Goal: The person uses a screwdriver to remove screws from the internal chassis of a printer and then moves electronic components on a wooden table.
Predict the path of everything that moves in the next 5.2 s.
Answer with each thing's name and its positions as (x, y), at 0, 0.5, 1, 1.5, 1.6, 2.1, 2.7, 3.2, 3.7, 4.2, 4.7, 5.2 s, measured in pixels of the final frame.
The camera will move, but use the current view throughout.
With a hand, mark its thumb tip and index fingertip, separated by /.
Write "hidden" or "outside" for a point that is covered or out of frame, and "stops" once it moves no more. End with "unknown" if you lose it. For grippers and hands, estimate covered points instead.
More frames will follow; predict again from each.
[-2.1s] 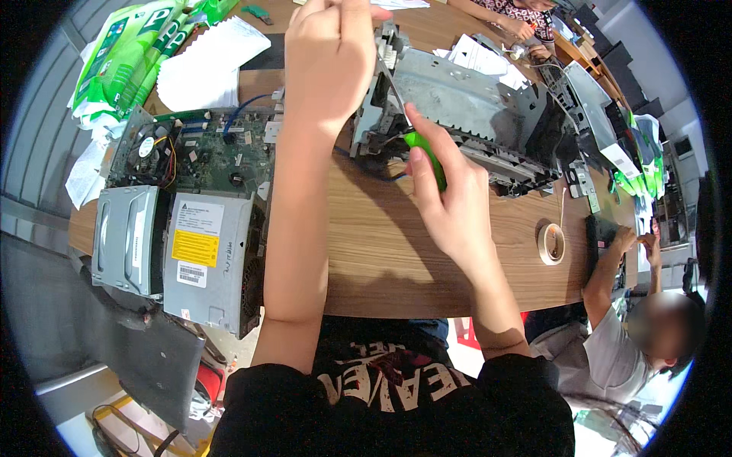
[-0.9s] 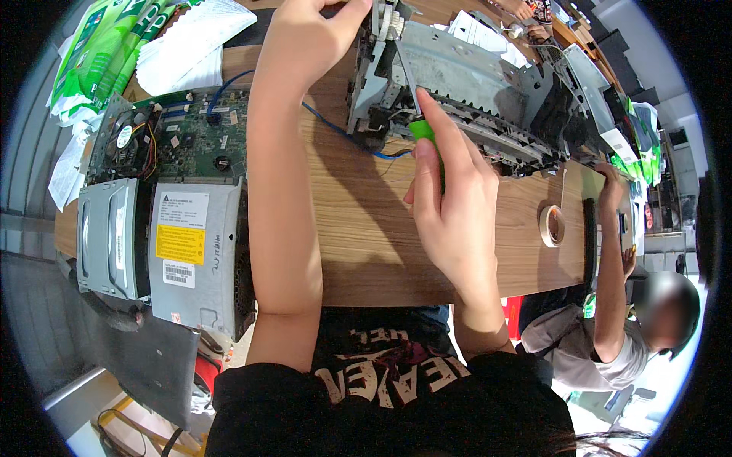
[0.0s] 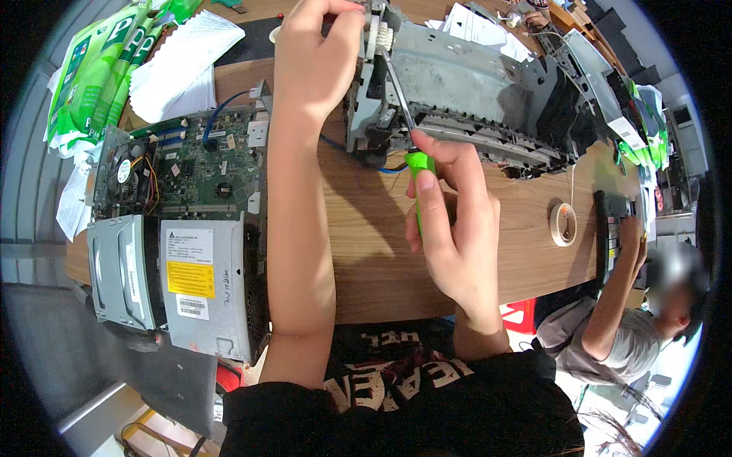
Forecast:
green-handled screwdriver: (419, 161) (415, 115) (417, 148) (467, 229) (467, 241) (461, 243) (459, 243) (460, 247) (463, 244) (458, 243) (459, 237) (462, 233)
gray metal printer chassis: (467, 95) (475, 89) (464, 90) (478, 103) (480, 105) (480, 108) (478, 106) (488, 110) (492, 112) (489, 115) (489, 115) (500, 123)
left hand: (350, 15)/(352, 23) (337, 11)/(345, 16) (347, 13)/(359, 1) (381, 58)/(380, 10) (372, 74)/(371, 12) (372, 38)/(353, 14) (372, 46)/(348, 13) (364, 34)/(352, 11) (377, 52)/(355, 6) (352, 202)/(408, 107) (416, 200)/(426, 225) (488, 139)/(498, 119)
right hand: (423, 178)/(419, 149) (425, 135)/(424, 104) (424, 168)/(420, 135) (469, 244)/(468, 214) (470, 253)/(470, 225) (461, 253)/(464, 232) (459, 254)/(460, 233) (459, 256)/(461, 235) (462, 257)/(465, 234) (457, 256)/(459, 235) (454, 256)/(462, 228) (456, 251)/(466, 225)

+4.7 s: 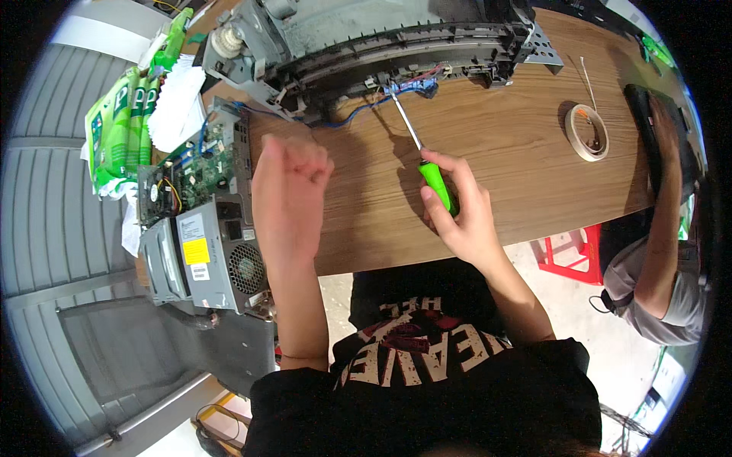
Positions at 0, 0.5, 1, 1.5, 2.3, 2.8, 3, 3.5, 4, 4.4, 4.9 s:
green-handled screwdriver: (428, 169) (430, 163) (449, 154) (487, 154) (433, 138) (435, 138) (448, 150) (415, 127) (297, 47) (299, 20) (314, 42)
gray metal printer chassis: (383, 32) (403, 31) (412, 55) (398, 77) (361, 93) (327, 107) (322, 109) (335, 101) (354, 62) (354, 66) (358, 68)
left hand: (274, 143)/(297, 160) (384, 52)/(374, 28) (383, 52)/(378, 35) (382, 50)/(375, 32) (384, 43)/(364, 28) (384, 42)/(356, 26) (376, 36)/(356, 18) (267, 88)/(265, 81) (292, 79)/(270, 77) (285, 84)/(257, 88) (296, 83)/(290, 85)
right hand: (427, 191)/(427, 157) (429, 186)/(431, 153) (444, 176)/(451, 144) (479, 173)/(488, 135) (440, 160)/(442, 131) (438, 158)/(443, 127) (452, 171)/(458, 142) (360, 116)/(389, 97) (314, 71)/(303, 40) (315, 60)/(322, 31) (316, 76)/(323, 52)

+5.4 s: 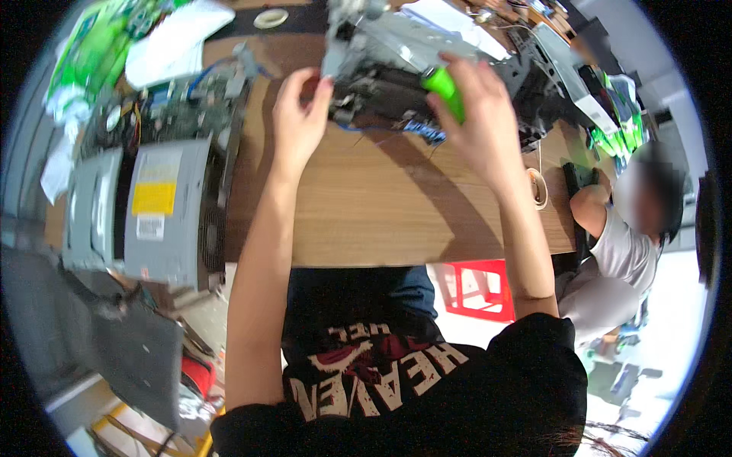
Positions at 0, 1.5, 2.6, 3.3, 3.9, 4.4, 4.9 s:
green-handled screwdriver: (436, 79) (418, 138) (453, 49) (458, 58) (469, 75) (574, 191) (564, 224)
gray metal printer chassis: (429, 71) (415, 107) (436, 80) (433, 80) (440, 85) (445, 93) (432, 69)
left hand: (325, 81)/(317, 74) (299, 115)/(287, 98) (393, 11)/outside (396, 6)/outside (384, 6)/outside (382, 14)/outside (353, 2)/outside
right hand: (434, 97)/(439, 72) (432, 127)/(431, 117) (402, 67)/(430, 56) (408, 71)/(434, 75) (420, 71)/(440, 75) (546, 173)/(555, 162) (551, 213)/(550, 213)

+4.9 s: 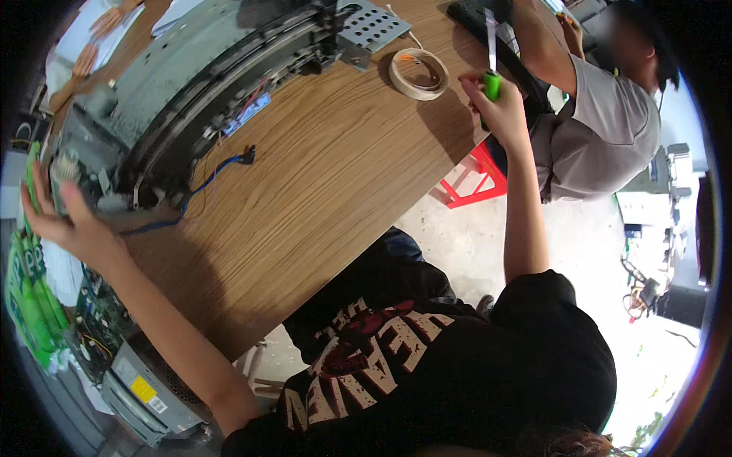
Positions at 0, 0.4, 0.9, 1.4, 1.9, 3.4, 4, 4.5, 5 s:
green-handled screwdriver: (492, 81) (430, 48) (493, 42) (252, 146) (187, 150) (185, 181) (224, 223) (232, 226) (233, 229)
gray metal printer chassis: (189, 80) (189, 80) (215, 90) (218, 89) (224, 73) (212, 79) (212, 88) (211, 95) (209, 100)
left hand: (63, 177)/(28, 191) (119, 208)/(82, 215) (142, 202)/(107, 190) (155, 185)/(112, 182) (152, 188)/(129, 193) stops
right hand: (466, 81)/(466, 79) (420, 59)/(427, 48) (448, 56)/(450, 58) (219, 188)/(225, 179) (165, 181)/(166, 165) (152, 175)/(156, 188) (215, 232)/(215, 225) (228, 247)/(228, 233) (230, 247)/(228, 239)

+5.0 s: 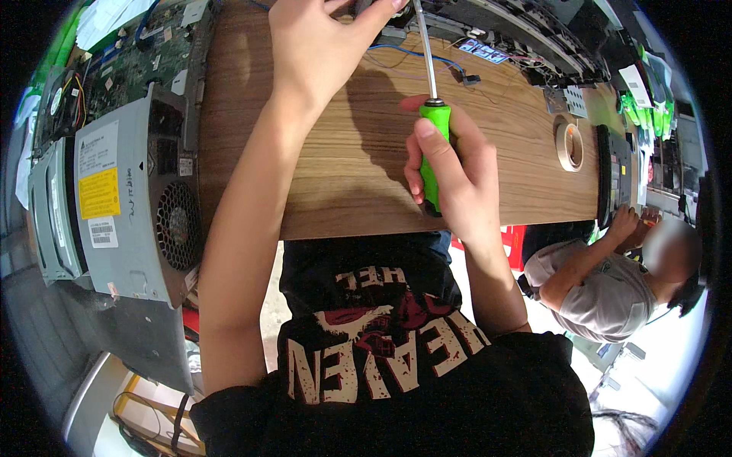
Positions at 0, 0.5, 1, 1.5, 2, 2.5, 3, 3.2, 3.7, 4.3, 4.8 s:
green-handled screwdriver: (435, 113) (434, 110) (434, 109) (430, 109) (427, 111) (422, 111) (406, 109) (412, 110) (418, 112) (411, 106) (415, 110)
gray metal printer chassis: (495, 18) (493, 16) (492, 17) (494, 17) (504, 18) (505, 12) outside stops
left hand: (395, 1)/outside (395, 0)/outside outside (395, 0)/outside outside (384, 2)/outside outside (408, 30)/(405, 59) (418, 33)/(415, 49) (383, 22)/(405, 26) (393, 25)/(402, 29)
right hand: (420, 124)/(403, 113) (420, 122)/(404, 110) (417, 119)/(404, 108) (415, 120)/(403, 110) (411, 122)/(398, 109) (409, 120)/(392, 117) (429, 104)/(361, 87) (431, 106)/(394, 103) (406, 168)/(412, 122) (456, 156)/(377, 111) (441, 139)/(405, 124)

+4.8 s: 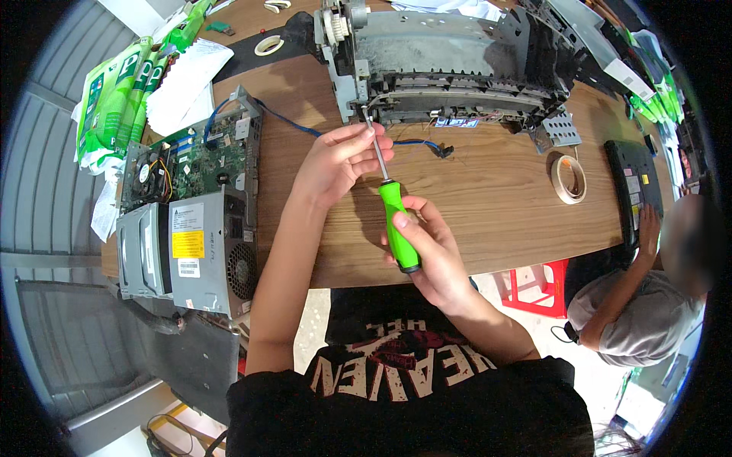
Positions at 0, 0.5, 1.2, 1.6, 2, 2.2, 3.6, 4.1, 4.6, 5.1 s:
green-handled screwdriver: (390, 191) (368, 184) (372, 183) (373, 181) (374, 174) (402, 162) (587, 172) (562, 201) (532, 197) (512, 223)
gray metal printer chassis: (453, 66) (453, 66) (453, 66) (453, 66) (454, 64) (449, 66) (415, 59) stops
small silver screw: hidden hidden hidden hidden hidden hidden hidden (530, 209) (506, 174) (484, 143)
left hand: (367, 131)/(378, 129) (365, 119)/(368, 125) (315, 81)/(313, 73) (309, 44)/(313, 27) (321, 20)/(331, 3) (306, 22)/(330, 3) (447, 150)/(453, 134) (523, 205)/(524, 204) (503, 173)/(507, 177) (478, 131)/(485, 144)
right hand: (406, 209)/(389, 201) (383, 192)/(353, 191) (382, 191)/(372, 180) (380, 189)/(367, 180) (393, 176)/(367, 171) (423, 171)/(393, 164) (580, 191)/(591, 174) (534, 221)/(550, 194) (521, 215)/(528, 189) (511, 235)/(515, 214)

